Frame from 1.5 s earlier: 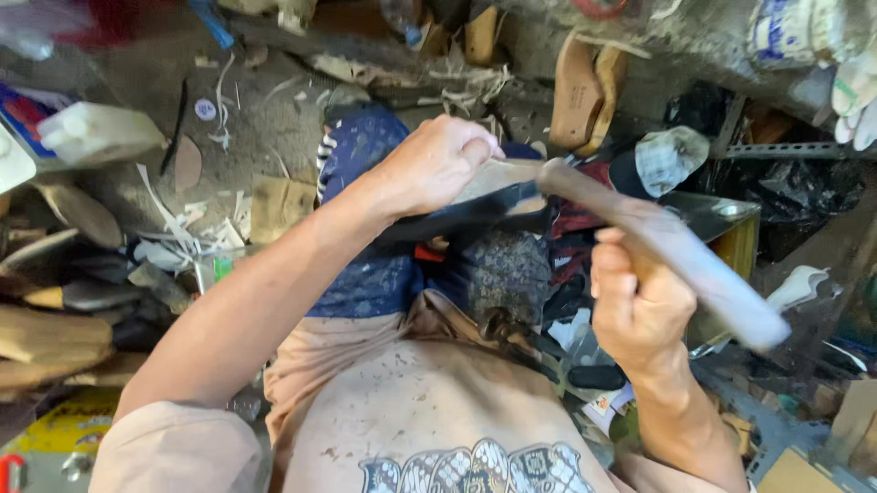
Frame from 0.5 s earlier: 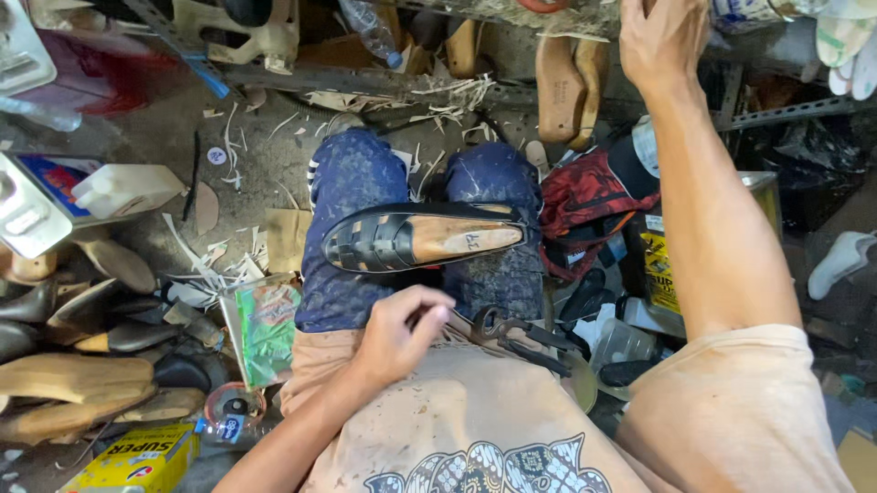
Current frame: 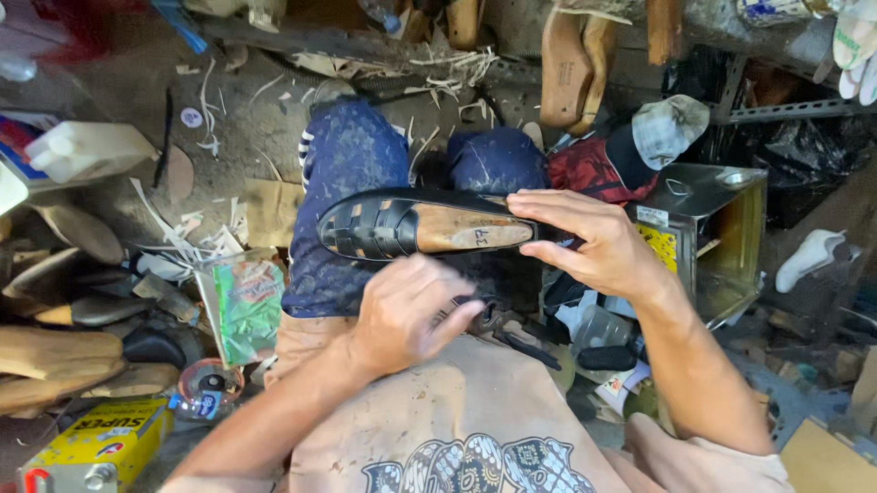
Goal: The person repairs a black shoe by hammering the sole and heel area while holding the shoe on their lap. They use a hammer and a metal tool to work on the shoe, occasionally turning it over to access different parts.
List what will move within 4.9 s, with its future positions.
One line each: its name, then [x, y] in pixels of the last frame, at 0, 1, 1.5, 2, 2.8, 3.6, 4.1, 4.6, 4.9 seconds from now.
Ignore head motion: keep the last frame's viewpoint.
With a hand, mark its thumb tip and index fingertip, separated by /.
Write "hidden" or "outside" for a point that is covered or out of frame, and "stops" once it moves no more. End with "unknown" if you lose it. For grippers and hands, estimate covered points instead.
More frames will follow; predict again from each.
black shoe on a wooden last: [428, 226] [422, 221] [422, 222] [437, 204] [437, 197] [420, 227] [417, 213] [410, 219] [419, 222]
wooden-handled cobbler's hammer: [663, 25] [663, 25] [663, 25] [663, 25] [663, 25] [663, 25] [673, 51] [683, 77] [639, 135]
left hand: [482, 305]/[473, 290] [498, 251]/[513, 198] [502, 248]/[517, 198] [506, 199]/[506, 160] [501, 179]/[497, 141] [501, 259]/[506, 224] [508, 230]/[504, 197] [499, 236]/[499, 212] [501, 249]/[503, 228]
right hand: [522, 247]/[512, 213] [553, 241]/[578, 171] [521, 250]/[529, 203] [614, 154]/[624, 122] [562, 207]/[559, 183] [559, 213]/[558, 188] unknown

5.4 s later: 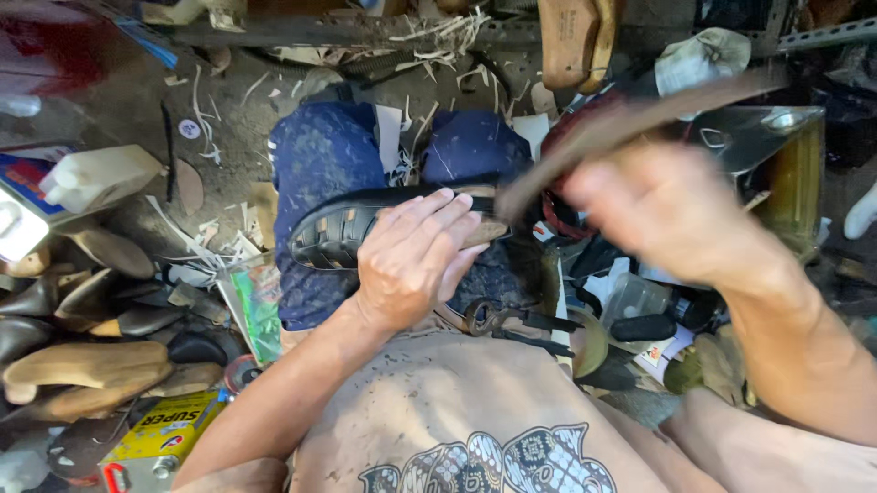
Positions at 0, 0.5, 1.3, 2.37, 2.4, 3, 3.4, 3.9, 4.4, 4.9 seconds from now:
black shoe on a wooden last: [395, 226] [395, 226] [390, 219] [399, 215] [394, 215] [398, 213] [411, 203] [380, 253] [390, 211] [397, 239]
wooden-handled cobbler's hammer: [630, 137] [634, 171] [587, 270] [619, 273] [628, 269] [580, 282] [571, 329] [763, 214] outside [684, 82]
left hand: [483, 247]/[474, 223] [486, 243]/[477, 214] [478, 228]/[470, 199] [473, 205]/[459, 181] [473, 205]/[459, 182] [454, 169]/[461, 169] [434, 146]/[451, 130] [439, 298]/[456, 282] [394, 243]/[403, 206] [363, 220]/[412, 199]
right hand: [582, 185]/[609, 202] [586, 198]/[588, 229] [581, 257]/[541, 274] [573, 249]/[546, 246] [585, 249]/[556, 245] [513, 238]/[517, 231] [512, 276]/[519, 255] [672, 126]/[706, 98] outside [506, 157]/[510, 130]

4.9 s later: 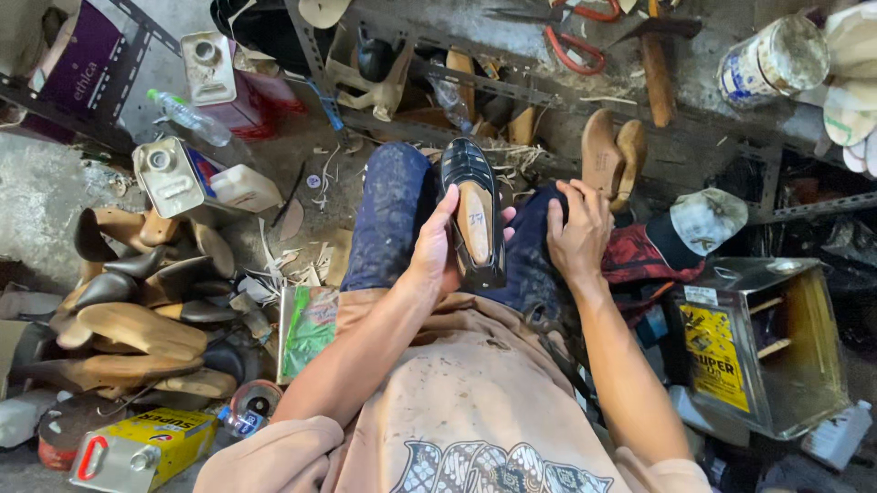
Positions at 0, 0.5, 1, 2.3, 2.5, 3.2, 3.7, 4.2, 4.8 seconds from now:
black shoe on a wooden last: [473, 215] [469, 250] [470, 264] [479, 255] [489, 249] [502, 228] [521, 235] [514, 229] [510, 233]
metal pincers with black handles: [551, 329] [551, 329] [551, 329] [550, 337] [570, 349] [604, 294] [571, 263] [565, 270] [557, 247]
left hand: [458, 189]/[489, 193] [456, 210]/[478, 225] [457, 220]/[479, 239] [459, 244]/[507, 252] [461, 269]/[511, 284] [532, 219]/[517, 157] [520, 254]/[527, 203] [516, 242]/[519, 195] [511, 222]/[522, 193]
right hand: [552, 202]/[558, 184] [553, 199]/[555, 183] [556, 199]/[559, 183] [558, 349]/[569, 340] [580, 344]/[571, 352] [578, 312]/[572, 306] [594, 299]/[583, 254] [583, 287]/[575, 294] [566, 252]/[541, 271]

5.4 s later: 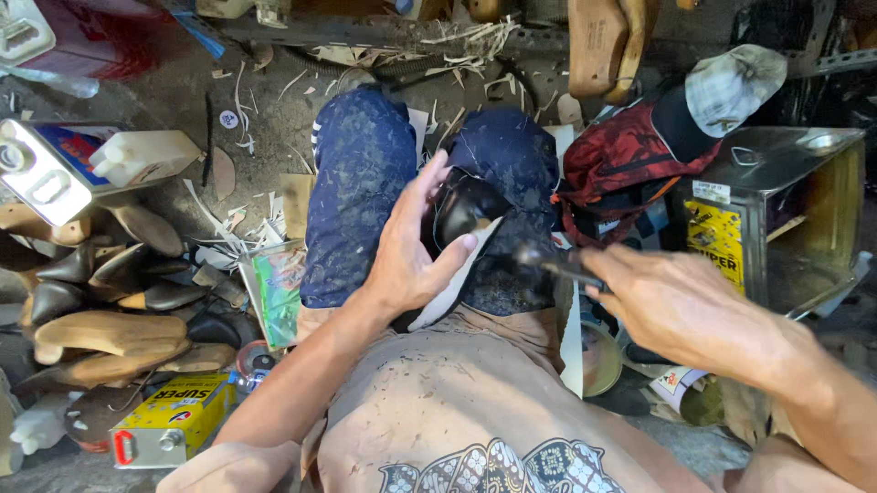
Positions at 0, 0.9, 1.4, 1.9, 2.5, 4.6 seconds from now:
black shoe on a wooden last: [455, 240] [457, 284] [461, 285] [450, 274] [474, 253] [459, 231]
metal pincers with black handles: [562, 268] [552, 312] [555, 293] [528, 280] [529, 287] [483, 322]
left hand: [473, 239]/[447, 159] [496, 193]/[495, 212] [504, 194]/[497, 221] [480, 181]/[484, 202] [491, 258]/[473, 199] [480, 225]/[418, 158]
right hand: [592, 294]/[582, 264] [550, 352]/[516, 335] [557, 330]/[559, 323] [521, 306]/[526, 295] [531, 306]/[537, 293] outside

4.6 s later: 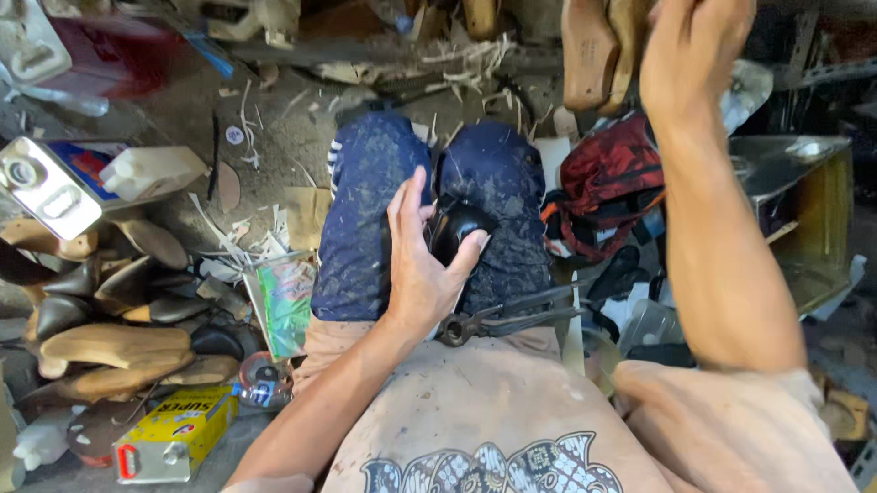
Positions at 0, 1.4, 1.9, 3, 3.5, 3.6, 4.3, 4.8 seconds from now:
black shoe on a wooden last: [459, 240] [442, 258] [441, 272] [439, 277] [437, 277] [437, 269] [449, 277] [518, 340]
wooden-handled cobbler's hammer: hidden [517, 323] [525, 312] [480, 307] [634, 8] outside outside outside
metal pincers with black handles: [500, 319] [500, 319] [500, 319] [500, 319] [500, 319] [500, 319] [497, 333] [557, 351]
left hand: [479, 233]/[419, 171] [460, 224]/[380, 155] [471, 246]/[445, 178] [463, 241]/[449, 179] [445, 233]/[417, 175] [441, 234]/[414, 160] [468, 260]/[454, 194] [493, 350]/[486, 303]
right hand: outside [487, 274]/[491, 257] [541, 276]/[557, 240] [495, 261]/[505, 258] outside outside [508, 328]/[521, 308] [531, 336]/[518, 337]

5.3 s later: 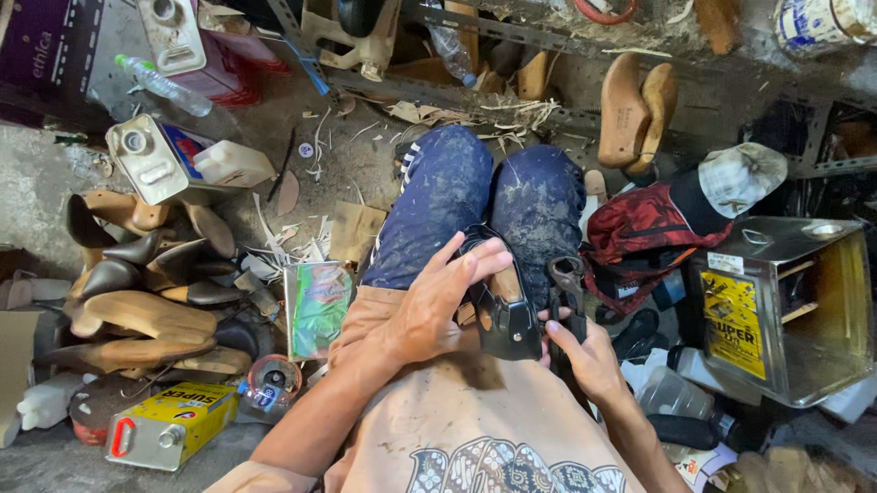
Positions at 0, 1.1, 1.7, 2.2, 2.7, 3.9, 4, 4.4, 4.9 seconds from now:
black shoe on a wooden last: [500, 294] [508, 279] [494, 248] [523, 236] [501, 243] [470, 243] [471, 245] [520, 217] [503, 234]
wooden-handled cobbler's hammer: [717, 23] [717, 23] [717, 23] [717, 23] [717, 23] [766, 180] [770, 219] [724, 2] [708, 22]
metal pincers with black handles: [569, 299] hidden [584, 278] [579, 225] [551, 337] [552, 346] [552, 346] [552, 346] [548, 325]
left hand: [491, 312]/[475, 261] [492, 308]/[517, 283] [519, 244]/[502, 173] [522, 223]/[527, 179] [515, 226]/[503, 170] [457, 167]/[478, 178] [459, 166]/[483, 172] [532, 238]/[512, 176] [519, 197]/[501, 193]
right hand: [549, 325]/[539, 319] [548, 359]/[555, 340] [578, 306]/[573, 322] [604, 254]/[581, 261] [578, 346]/[572, 321] [686, 247]/[660, 250] [722, 236]/[692, 225] [697, 25]/[726, 2] [566, 318]/[575, 321]

